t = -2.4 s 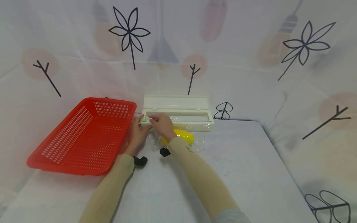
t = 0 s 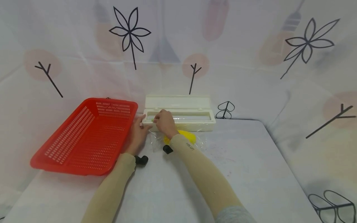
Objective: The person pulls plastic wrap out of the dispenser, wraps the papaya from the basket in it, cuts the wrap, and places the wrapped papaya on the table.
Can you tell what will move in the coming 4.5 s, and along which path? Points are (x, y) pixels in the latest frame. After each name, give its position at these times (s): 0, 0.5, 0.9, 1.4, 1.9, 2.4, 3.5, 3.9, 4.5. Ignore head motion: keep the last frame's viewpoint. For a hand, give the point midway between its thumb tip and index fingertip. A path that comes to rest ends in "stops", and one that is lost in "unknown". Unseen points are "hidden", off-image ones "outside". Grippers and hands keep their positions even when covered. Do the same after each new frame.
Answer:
clear plastic wrap sheet: (195, 139) (195, 139) (195, 139) (195, 139) (195, 139) (195, 139) (195, 139) (178, 135) (178, 136)
green sliding cutter: (154, 121) (155, 121) (160, 121) (172, 120) (194, 120) (199, 121) (212, 120) hidden hidden
right hand: (159, 120) (160, 121) (165, 121) (177, 121) (199, 121) (205, 121) (214, 120) (210, 123) (212, 124)

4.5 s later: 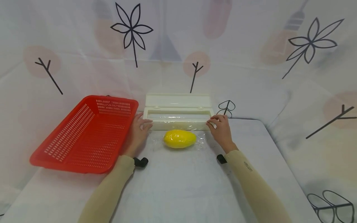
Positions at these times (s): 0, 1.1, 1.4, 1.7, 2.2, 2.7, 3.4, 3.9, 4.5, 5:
yellow papaya: (180, 139) (180, 146) (181, 146) (180, 147) (180, 150) (181, 155) (181, 151) (181, 149) stops
clear plastic wrap sheet: (180, 134) (179, 138) (179, 140) (180, 144) (180, 148) (183, 153) (181, 150) (181, 149) stops
left hand: (156, 122) (158, 131) (159, 137) (157, 142) (159, 135) (168, 137) (184, 152) (182, 145) stops
right hand: (213, 123) (214, 129) (214, 136) (215, 142) (214, 148) (213, 143) (204, 144) (200, 139) (198, 141) (196, 145)

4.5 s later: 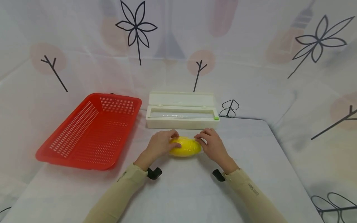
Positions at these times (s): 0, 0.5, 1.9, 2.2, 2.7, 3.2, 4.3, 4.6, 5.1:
left hand: (184, 143) (184, 144) (185, 142) (184, 140) (184, 139) (186, 157) (192, 156) (192, 158) (190, 150)
right hand: (201, 140) (199, 144) (201, 146) (201, 146) (203, 151) (200, 156) (194, 154) stops

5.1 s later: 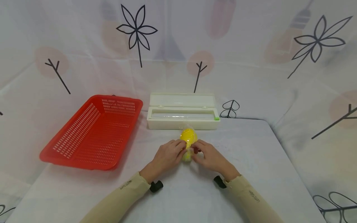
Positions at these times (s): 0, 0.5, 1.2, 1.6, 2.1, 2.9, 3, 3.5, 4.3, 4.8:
left hand: (191, 150) (192, 150) (194, 149) (194, 147) (194, 150) (194, 150) (195, 152) (195, 147) (192, 142) (192, 139)
right hand: (195, 154) (195, 151) (196, 153) (195, 150) (198, 152) (198, 149) (198, 149) (198, 149) (200, 148) (196, 140)

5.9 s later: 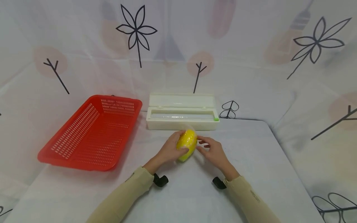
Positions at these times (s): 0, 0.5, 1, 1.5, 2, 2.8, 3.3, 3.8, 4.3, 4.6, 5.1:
yellow papaya: (187, 144) (190, 145) (193, 150) (192, 151) (189, 147) (186, 140) stops
clear plastic wrap sheet: (187, 145) (190, 145) (194, 150) (193, 153) (190, 149) (187, 143) stops
left hand: (192, 140) (194, 145) (195, 150) (190, 144) (186, 146) (190, 151) (189, 147) (190, 146) stops
right hand: (201, 143) (210, 140) (214, 140) (205, 148) (203, 147) (196, 149) (191, 151) (192, 146) (196, 147) (195, 147) (193, 144)

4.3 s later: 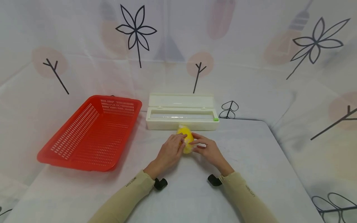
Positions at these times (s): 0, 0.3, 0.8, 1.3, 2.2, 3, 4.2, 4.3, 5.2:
yellow papaya: (186, 140) (186, 140) (185, 140) (185, 140) (185, 140) (185, 145) (185, 146) stops
left hand: (190, 145) (191, 145) (192, 144) (192, 145) (187, 139) (188, 143) (181, 138) (180, 139) (182, 141)

